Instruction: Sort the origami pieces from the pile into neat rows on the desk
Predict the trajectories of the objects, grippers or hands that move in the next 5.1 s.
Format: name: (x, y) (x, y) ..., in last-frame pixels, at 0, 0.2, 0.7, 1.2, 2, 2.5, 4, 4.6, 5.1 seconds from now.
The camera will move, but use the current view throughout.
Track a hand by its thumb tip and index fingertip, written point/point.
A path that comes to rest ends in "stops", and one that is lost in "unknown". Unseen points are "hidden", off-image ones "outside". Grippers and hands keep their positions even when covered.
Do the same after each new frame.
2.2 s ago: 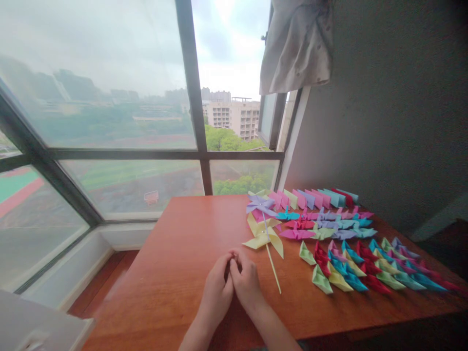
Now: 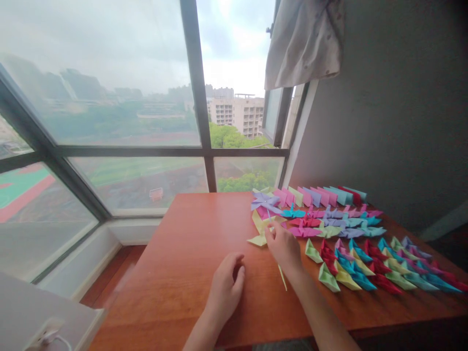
purple paper pinwheel: (265, 202) (265, 202) (265, 203) (230, 206) (181, 193) (182, 201) stops
yellow paper pinwheel: (264, 231) (264, 231) (264, 231) (264, 231) (270, 229) (259, 233) (167, 225) stops
pink paper pinwheel: (263, 212) (263, 212) (263, 212) (263, 212) (263, 212) (263, 212) (265, 215) (261, 217) (243, 216)
left hand: (242, 268)/(246, 260) (243, 268)/(248, 263) (244, 270)/(251, 268) (235, 245)/(237, 246) (193, 211)/(190, 219) (214, 235)/(211, 243) (210, 242)/(206, 255) (247, 252)/(247, 258) (246, 245)/(248, 254)
right hand: (267, 230)/(266, 228) (272, 227)/(276, 227) (274, 227)/(274, 230) (245, 245)/(244, 246) (278, 270)/(280, 273) (281, 277)/(283, 286) (272, 242)/(273, 246) (265, 246)/(267, 249) (250, 253)/(250, 260)

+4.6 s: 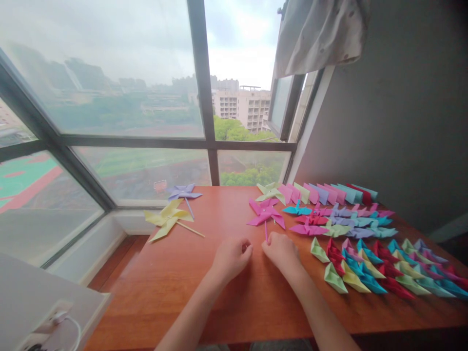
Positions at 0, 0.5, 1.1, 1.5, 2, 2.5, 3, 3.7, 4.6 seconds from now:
pink paper pinwheel: (265, 213) (246, 211) (208, 191) stops
light green paper pinwheel: (269, 191) (269, 191) (269, 191) (268, 193) (205, 203) (163, 239) stops
bunch of colorful paper boats: (341, 264) (341, 264) (341, 264) (341, 264) (341, 264) (341, 264) (341, 264) (329, 261) (220, 230)
blue paper boat: hidden hidden hidden hidden hidden hidden (355, 262) (341, 244) (338, 244)
left hand: (251, 247)/(250, 254) (250, 240)/(251, 250) (218, 204)/(214, 200) (229, 239)/(227, 247) (234, 277)/(237, 281) (235, 276)/(238, 282) (299, 297)/(296, 264) (336, 298)/(322, 251) (223, 233)/(225, 224)
right hand: (269, 243)/(271, 245) (253, 249)/(253, 256) (270, 224)/(276, 223) (273, 221)/(273, 220) (241, 244)/(243, 241) (247, 246)/(243, 242) (366, 261)/(367, 250) (330, 257)/(328, 248) (262, 221)/(260, 213)

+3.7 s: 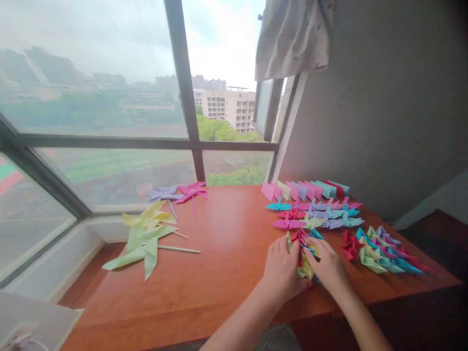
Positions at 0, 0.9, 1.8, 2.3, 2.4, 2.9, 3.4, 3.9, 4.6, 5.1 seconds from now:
bunch of colorful paper boats: (306, 253) (203, 230) stops
bunch of blue, pink and green paper cranes: (290, 215) (290, 215) (295, 214) (295, 213) (295, 214) (236, 213) (199, 208) (190, 209) stops
bunch of purple and pink paper cranes: (319, 210) (319, 210) (319, 210) (319, 210) (319, 210) (319, 210) (319, 210) (319, 210) (312, 201) (309, 204)
left hand: (310, 285)/(299, 244) (205, 234)/(207, 225) (295, 223)/(288, 206) (291, 215)/(292, 209) (290, 217)/(288, 214) (231, 205)/(229, 201) (184, 200)/(185, 195) (241, 219)/(245, 212) (311, 209)/(306, 194) (305, 213)/(309, 212)
right hand: (307, 248)/(305, 240) (244, 219)/(242, 211) (310, 213)/(316, 205) (306, 213)/(309, 203) (305, 214)/(303, 207) (248, 207)/(243, 207) (218, 202)/(214, 195) (323, 216)/(321, 210) (316, 202)/(317, 195) (312, 206)/(310, 203)

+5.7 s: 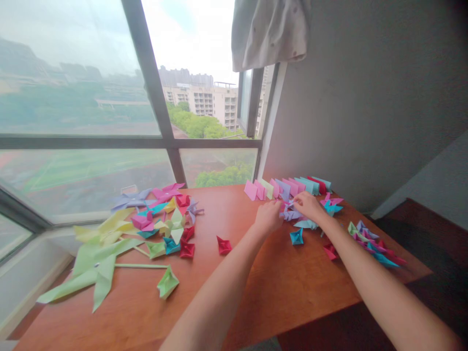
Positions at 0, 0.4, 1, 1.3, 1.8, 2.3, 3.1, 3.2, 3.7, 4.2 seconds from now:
red paper boat: (224, 247) (224, 247) (224, 247) (224, 247) (224, 247) (206, 232) (178, 208) (174, 205) (147, 216) hidden
blue paper boat: (297, 237) (297, 237) (297, 237) (297, 237) (297, 237) (297, 237) (229, 253) (230, 255) (233, 248) (198, 230)
bunch of purple and pink paper cranes: (289, 209) (287, 208) (280, 216) (229, 222) (127, 256) stops
light blue paper crane: (306, 224) (306, 224) (305, 243) (263, 265) (249, 269) (249, 269) (219, 222) (202, 212) (166, 223) (166, 223)
pink paper crane: hidden (305, 223) (298, 233) (249, 243) (232, 253) (234, 235) (208, 213) hidden hidden hidden
left hand: (283, 217)/(284, 207) (286, 222)/(284, 222) (276, 229)/(274, 210) (220, 234)/(227, 216) (139, 261)/(129, 240) (243, 275)/(241, 235) (214, 226)/(220, 219) (196, 215)/(203, 207) (154, 216)/(162, 210) (197, 276)/(209, 267)
right hand: (296, 203)/(293, 202) (293, 204)/(293, 195) (282, 212)/(279, 210) (236, 217)/(232, 216) (201, 221)/(200, 208) (308, 291)/(302, 254) (218, 228)/(216, 223) (200, 220)/(203, 211) (235, 254)/(230, 234) (208, 236)/(205, 220)

